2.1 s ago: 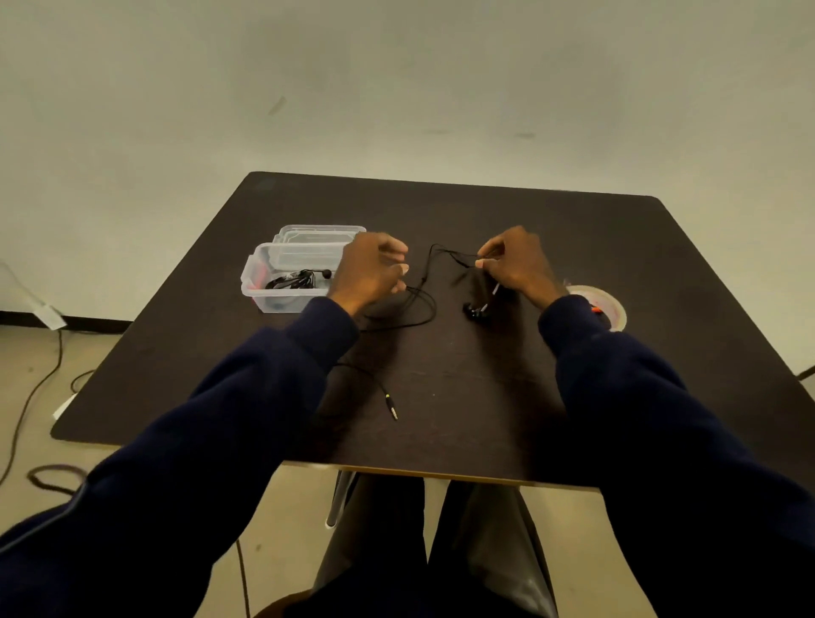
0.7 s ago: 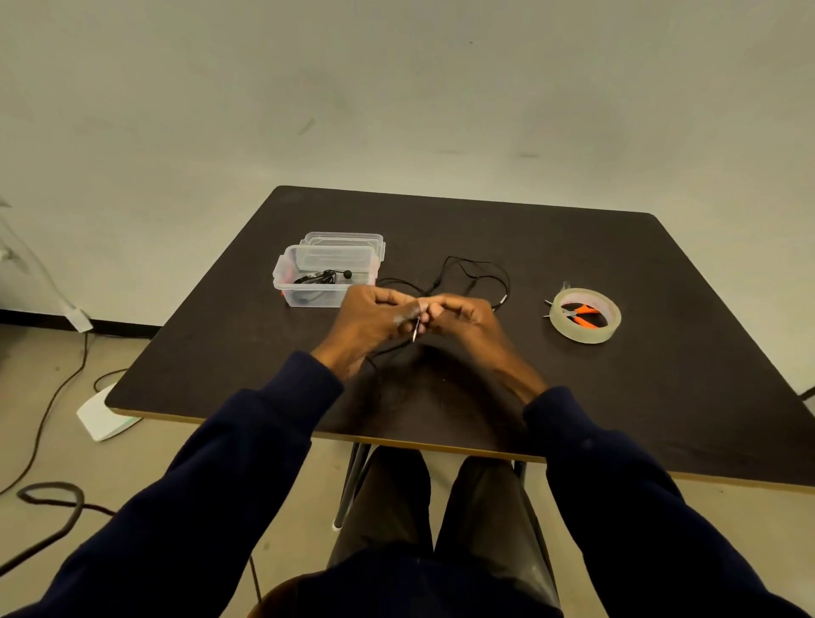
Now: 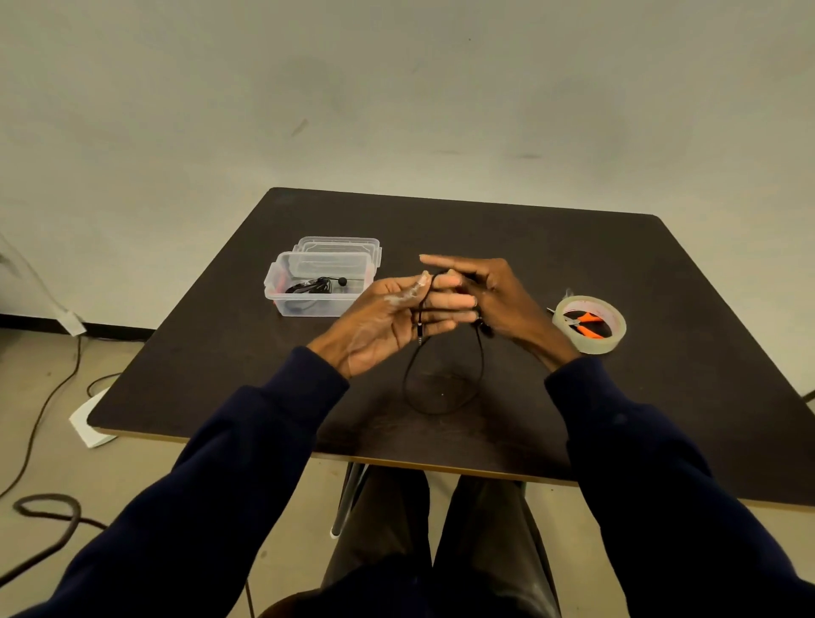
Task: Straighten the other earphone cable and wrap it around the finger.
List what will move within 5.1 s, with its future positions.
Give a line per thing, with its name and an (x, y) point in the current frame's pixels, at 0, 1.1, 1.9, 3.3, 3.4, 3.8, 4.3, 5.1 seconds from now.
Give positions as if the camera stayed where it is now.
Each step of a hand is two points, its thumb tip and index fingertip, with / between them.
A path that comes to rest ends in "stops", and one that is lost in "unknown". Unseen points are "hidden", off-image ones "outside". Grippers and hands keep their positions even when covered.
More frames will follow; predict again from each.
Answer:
black wired earphones: (448, 325) (447, 290) (454, 280) (448, 284) (443, 286) (449, 295) (417, 265) (433, 271)
left hand: (430, 280)/(460, 286) (410, 229)/(438, 229) (440, 246)/(474, 271) (435, 228)/(469, 221) (420, 227)/(448, 215) (437, 267)/(470, 304) (415, 212)/(446, 209) (428, 218)/(447, 220)
right hand: (448, 281)/(427, 262) (422, 329)/(428, 342) (456, 230)/(457, 228) (437, 312)/(422, 323) (431, 331)/(417, 339) (462, 250)/(455, 248) (427, 308)/(416, 322) (442, 269)/(435, 293)

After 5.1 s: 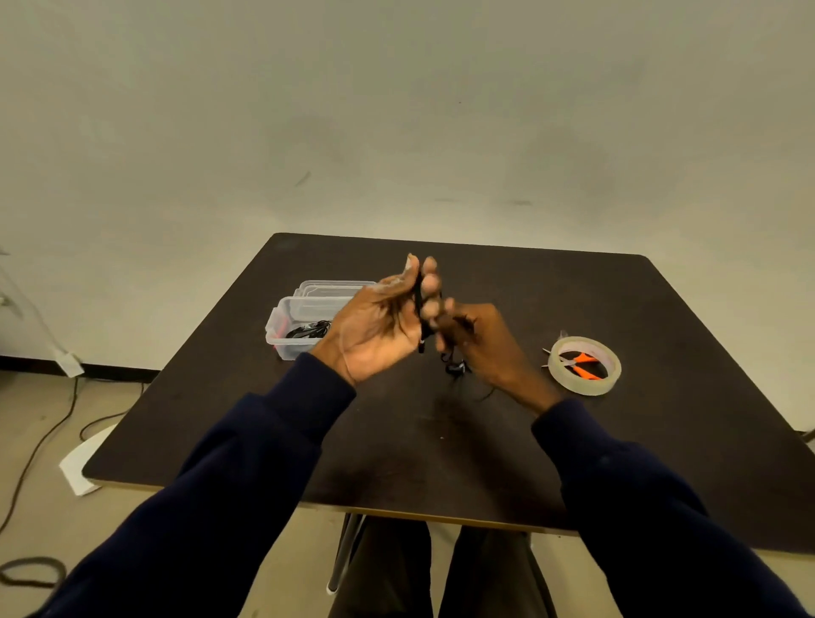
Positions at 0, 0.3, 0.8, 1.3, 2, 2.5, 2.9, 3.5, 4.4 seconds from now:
black wired earphones: (429, 319) (427, 295) (430, 335) (441, 326) (433, 294) (418, 288) (418, 297) (440, 342) (428, 352)
left hand: (424, 269)/(442, 273) (419, 238)/(441, 229) (420, 277)/(440, 302) (439, 284)/(448, 315) (418, 249)/(447, 244) (406, 242)/(428, 236) (415, 266)/(425, 250) (435, 292)/(486, 328) (444, 344)/(457, 351)
right hand: (438, 316)/(432, 338) (415, 356)/(405, 373) (441, 353)/(427, 350) (454, 288)/(448, 293) (431, 328)/(422, 348) (427, 351)/(416, 355) (436, 352)/(426, 335) (447, 325)/(436, 315) (448, 328)/(441, 326)

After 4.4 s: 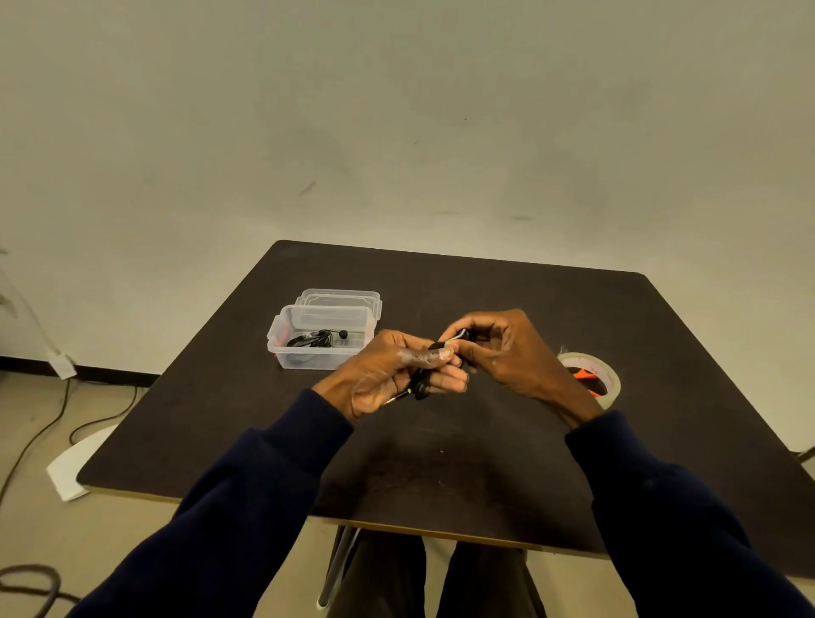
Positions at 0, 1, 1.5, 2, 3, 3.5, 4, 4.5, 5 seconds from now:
black wired earphones: (430, 364) (444, 361) (443, 355) (436, 379) (435, 374) (434, 374) (438, 379) (437, 392) (436, 393)
left hand: (447, 357)/(459, 364) (444, 348)/(453, 361) (436, 348)/(443, 353) (437, 361)/(442, 378) (428, 345)/(436, 369) (426, 342)/(430, 369) (433, 348)/(437, 366) (432, 362)/(442, 375) (432, 361)/(429, 393)
right hand: (451, 341)/(444, 339) (454, 341)/(449, 337) (449, 341)/(444, 337) (453, 344)/(444, 335) (446, 363)/(434, 348) (457, 362)/(441, 337) (446, 380)/(444, 350) (457, 375)/(443, 359) (454, 382)/(444, 359)

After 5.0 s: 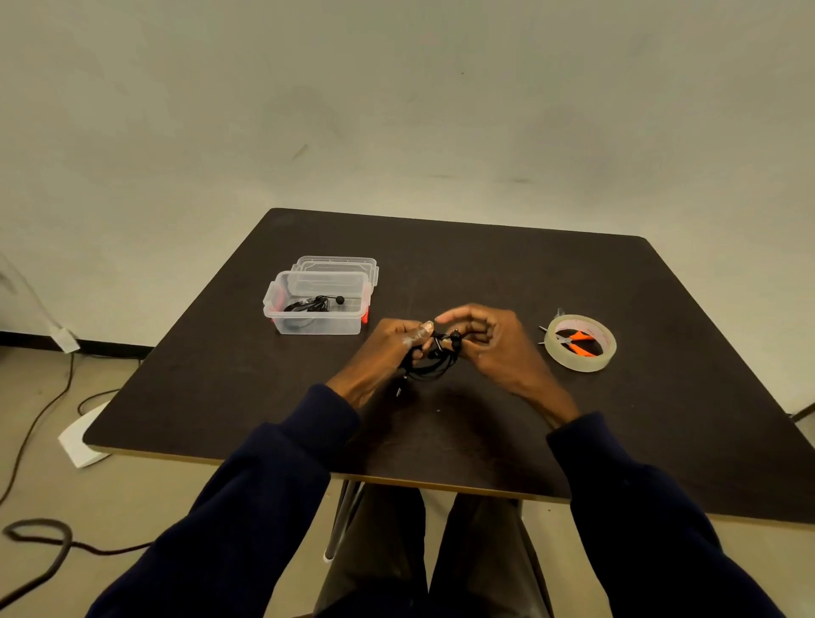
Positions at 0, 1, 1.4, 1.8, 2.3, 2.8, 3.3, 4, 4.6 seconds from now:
black wired earphones: (432, 354) (433, 347) (435, 349) (433, 353) (426, 358) (422, 358) (425, 354) (424, 316) (437, 314)
left hand: (428, 323)/(425, 354) (433, 317)/(436, 345) (431, 317)/(440, 336) (426, 324)/(439, 346) (430, 333)/(430, 361) (433, 331)/(433, 361) (430, 325)/(433, 346) (413, 291)/(419, 306) (423, 290)/(435, 306)
right hand: (450, 343)/(440, 320) (443, 343)/(444, 320) (460, 351)/(441, 323) (442, 341)/(440, 325) (452, 327)/(441, 326) (450, 325)/(439, 324) (435, 327)/(420, 329) (436, 359)/(430, 352) (435, 357)/(422, 345)

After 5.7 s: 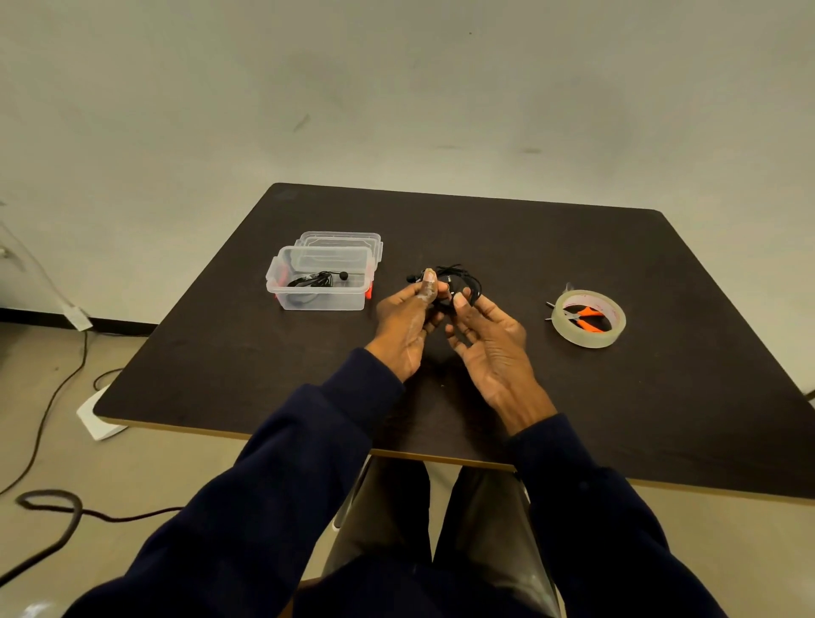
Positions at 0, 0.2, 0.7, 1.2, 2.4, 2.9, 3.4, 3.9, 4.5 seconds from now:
black wired earphones: (450, 287) (444, 286) (454, 282) (453, 267) (451, 251) (447, 256) (455, 263) (456, 294) (448, 325)
left hand: (435, 276)/(446, 285) (429, 274)/(441, 282) (442, 270)/(450, 277) (440, 258)/(450, 264) (444, 255)/(453, 252) (438, 258)/(446, 255) (447, 264)/(454, 264) (447, 290)/(449, 299) (437, 309)/(416, 329)
right hand: (457, 302)/(458, 291) (454, 308)/(452, 289) (460, 299)/(456, 280) (455, 286)/(465, 264) (473, 271)/(471, 261) (472, 274)/(468, 266) (471, 261)/(483, 246) (473, 284)/(478, 278) (458, 317)/(460, 304)

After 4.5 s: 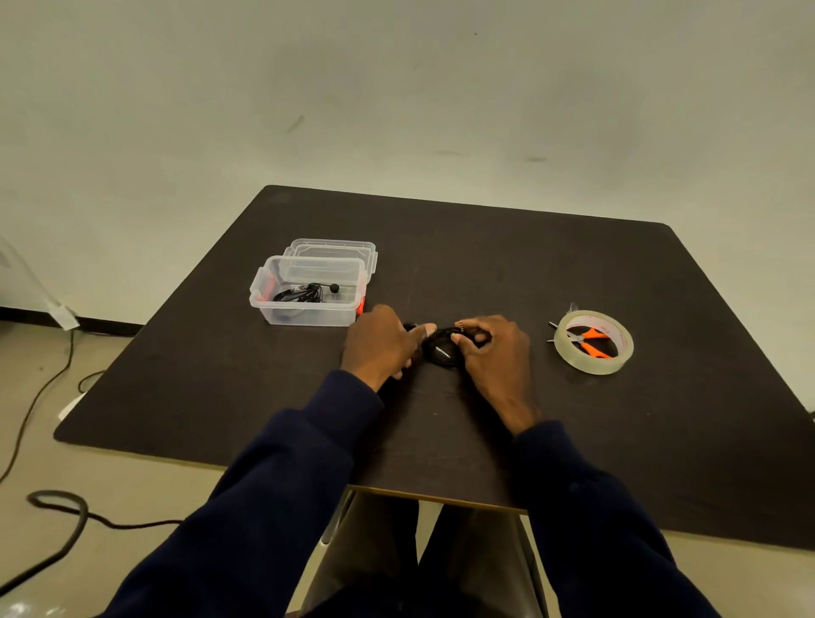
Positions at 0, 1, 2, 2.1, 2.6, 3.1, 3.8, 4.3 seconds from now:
left hand: (432, 328)/(409, 349) (441, 338)/(441, 334) (437, 328)/(439, 329) (434, 326)/(437, 325) (441, 335)/(438, 320) (449, 358)/(452, 343) (448, 355)/(449, 340) (452, 355)/(448, 324)
right hand: (455, 337)/(457, 323) (476, 347)/(467, 336) (462, 356)/(458, 332) (462, 356)/(459, 328) (481, 337)/(480, 311) (458, 319)/(460, 321) (485, 310)/(484, 313) (491, 319)/(485, 310)

